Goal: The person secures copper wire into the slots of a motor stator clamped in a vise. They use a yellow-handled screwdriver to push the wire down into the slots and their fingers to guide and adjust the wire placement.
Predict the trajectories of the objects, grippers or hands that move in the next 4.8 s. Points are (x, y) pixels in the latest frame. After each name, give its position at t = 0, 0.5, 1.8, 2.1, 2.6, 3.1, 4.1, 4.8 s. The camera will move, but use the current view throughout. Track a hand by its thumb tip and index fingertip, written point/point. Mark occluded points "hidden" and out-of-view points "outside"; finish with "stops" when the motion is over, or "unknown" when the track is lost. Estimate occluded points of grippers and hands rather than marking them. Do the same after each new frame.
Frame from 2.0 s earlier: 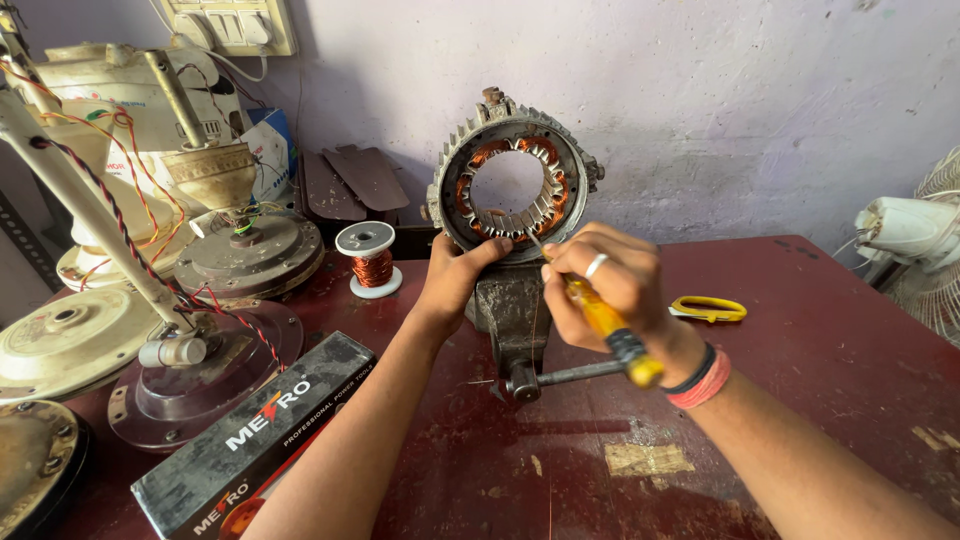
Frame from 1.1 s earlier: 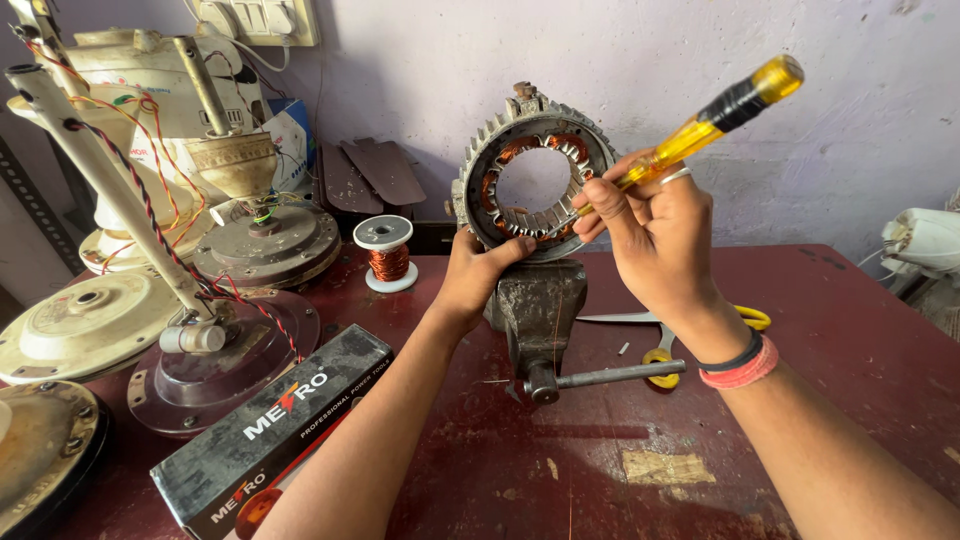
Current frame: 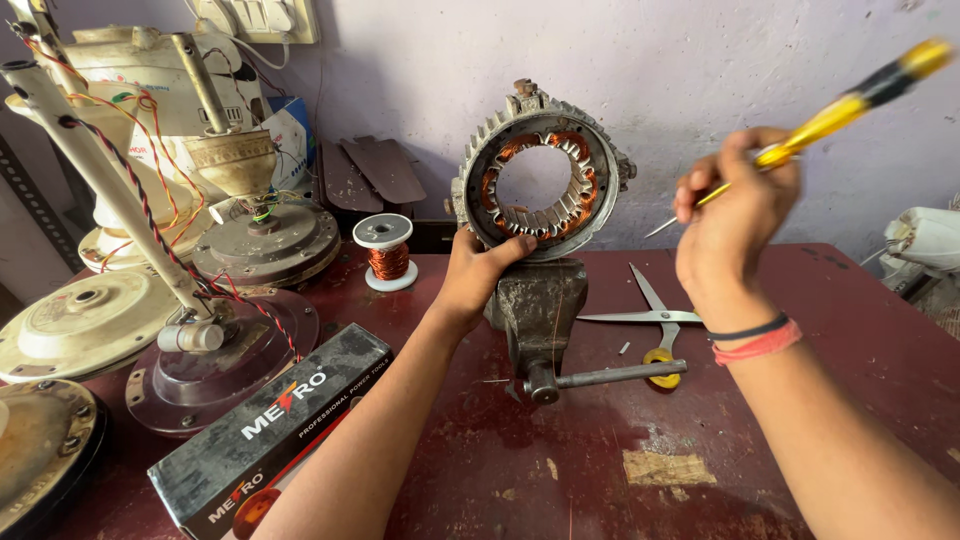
yellow-handled screwdriver: (795, 141) (620, 134) (613, 123) (607, 123) (607, 121) (609, 124) (624, 298) hidden
left hand: (530, 243)/(528, 228) (533, 242)/(531, 224) (530, 241)/(531, 230) (528, 241)/(527, 228) (531, 241)/(514, 205) (533, 246)/(522, 218) stops
right hand: (725, 140)/(732, 143) (583, 227)/(556, 177) (560, 236)/(560, 185) (554, 237)/(558, 197) (554, 239)/(550, 200) (549, 241)/(555, 194) (623, 309)/(643, 301) (581, 320)/(546, 290)

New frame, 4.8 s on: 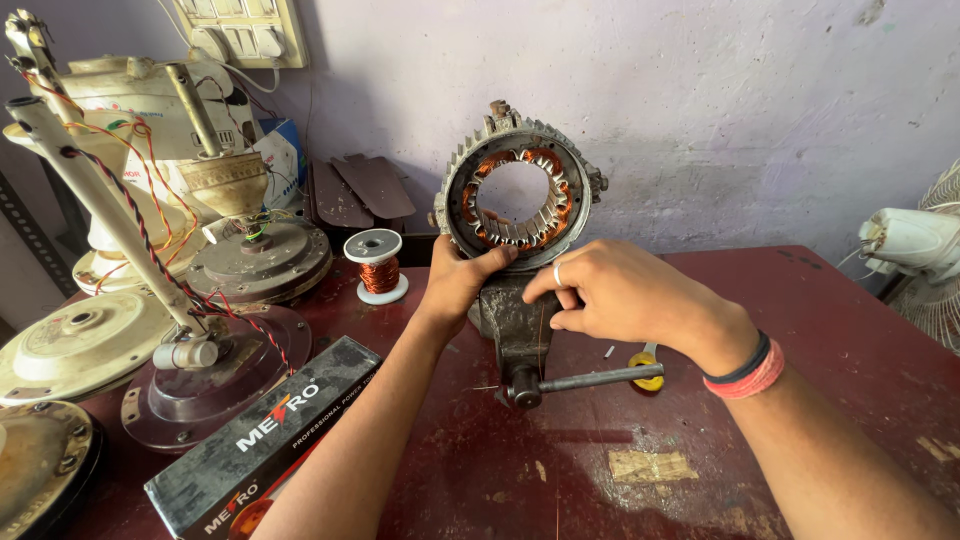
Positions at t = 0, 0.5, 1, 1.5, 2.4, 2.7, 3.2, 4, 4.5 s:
loose strand of copper wire: (540, 318) (536, 335) (523, 326) (520, 296) (514, 359) (503, 306) (506, 359) (519, 403) (522, 435)
right hand: (558, 322)/(525, 295) (566, 343)/(525, 324) (500, 468)/(524, 453) (549, 343)/(512, 332) (537, 274)/(532, 269) (492, 362)/(493, 360) (501, 472)/(484, 448) (532, 277)/(547, 277) (522, 309)/(526, 308)

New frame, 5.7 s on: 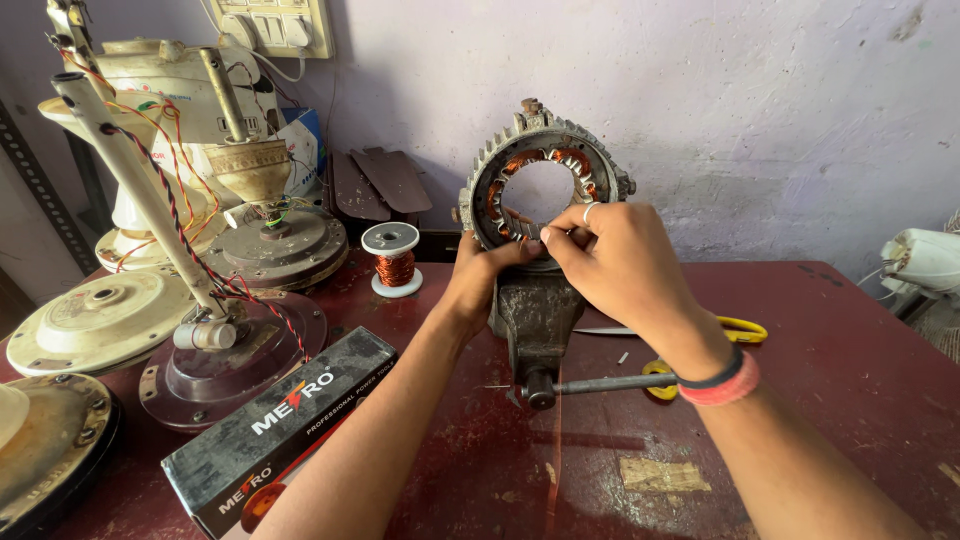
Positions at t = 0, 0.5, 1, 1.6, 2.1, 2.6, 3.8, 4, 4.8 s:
loose strand of copper wire: (558, 413) (554, 412) (559, 412) (541, 411) (566, 394) (546, 409) (530, 395) (538, 390) (548, 394)
right hand: (547, 235)/(548, 232) (552, 222)/(555, 220) (555, 251)/(547, 242) (547, 232)/(531, 212) (569, 270)/(565, 267) (540, 228)/(533, 208) (524, 318)/(526, 311) (538, 299)/(545, 295) (547, 319)/(569, 326)

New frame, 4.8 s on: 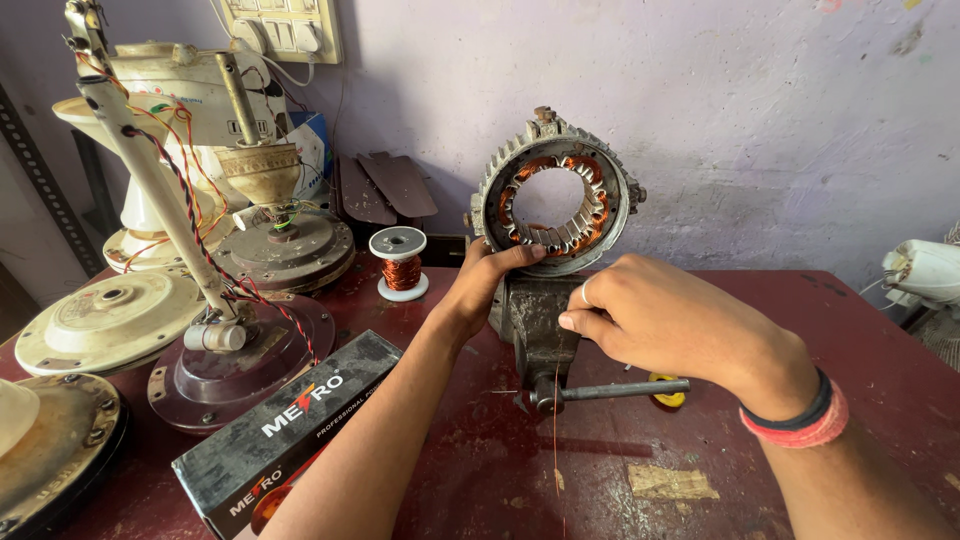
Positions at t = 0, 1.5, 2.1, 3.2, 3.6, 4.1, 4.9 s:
loose strand of copper wire: (557, 397) (549, 424) stops
left hand: (537, 252)/(529, 236) (539, 256)/(521, 207) (544, 258)/(529, 213) (544, 261)/(533, 232) (544, 254)/(532, 231) (543, 252)/(530, 228) (453, 151)/(445, 122)
right hand: (559, 322)/(581, 329) (750, 157)/(767, 98) (579, 251)/(563, 214) (560, 261)/(566, 217) (560, 262)/(565, 220) (563, 258)/(571, 218) (634, 212)/(623, 191)

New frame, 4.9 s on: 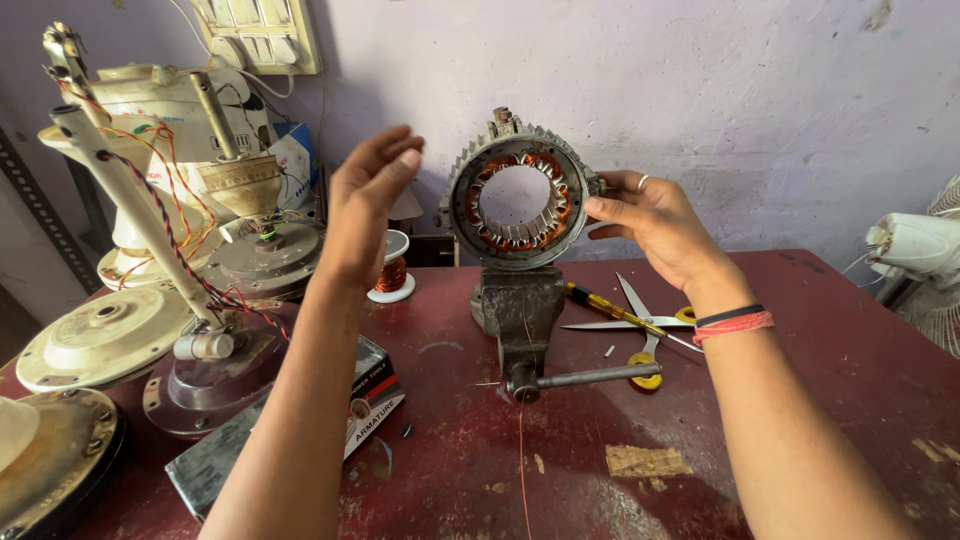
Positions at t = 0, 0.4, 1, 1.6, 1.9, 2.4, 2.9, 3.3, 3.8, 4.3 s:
yellow-handled screwdriver: (633, 320) (633, 320) (633, 320) (633, 320) (614, 309) (683, 199) (652, 263) (719, 232) (679, 372) (647, 361)
left hand: (412, 159)/(407, 131) (460, 169)/(462, 152) (454, 283)/(464, 213) (508, 307)/(495, 230) (515, 293)/(495, 237) (508, 279)/(496, 230) (510, 279)/(494, 233) (506, 278)/(495, 235) (512, 270)/(477, 221) (519, 250)/(476, 203)
right hand: (593, 206)/(585, 185) (579, 206)/(578, 183) (628, 313)/(617, 284) (621, 302)/(617, 279) (620, 310)/(616, 295) (680, 197)/(675, 189) (653, 270)/(645, 270) (691, 226)/(689, 242) (641, 320)/(662, 317) (517, 362)/(535, 362)

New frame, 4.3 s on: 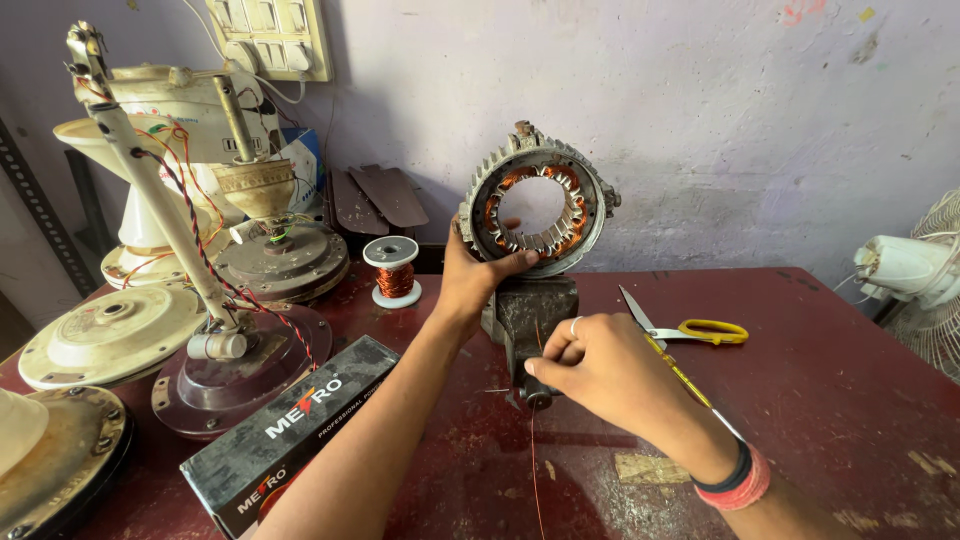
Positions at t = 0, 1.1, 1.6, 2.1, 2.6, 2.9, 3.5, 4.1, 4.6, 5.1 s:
loose strand of copper wire: (533, 408) (558, 459) (560, 445) (555, 396) (540, 382) (543, 370) (656, 409) (620, 378) (613, 400) (615, 401)
left hand: (533, 257)/(491, 210) (532, 261)/(512, 228) (543, 257)/(513, 224) (538, 262)/(516, 228) (542, 264)/(518, 231) (542, 264)/(521, 232) (539, 262)/(518, 229) (509, 239)/(505, 224) (517, 245)/(508, 221) (418, 184)/(513, 208)
right hand: (533, 366)/(549, 366) (548, 395)/(525, 394) (552, 390)/(530, 397) (549, 273)/(541, 267) (529, 503)/(506, 470) (600, 498)/(575, 471) (560, 265)/(562, 251) (552, 201)/(560, 210) stops

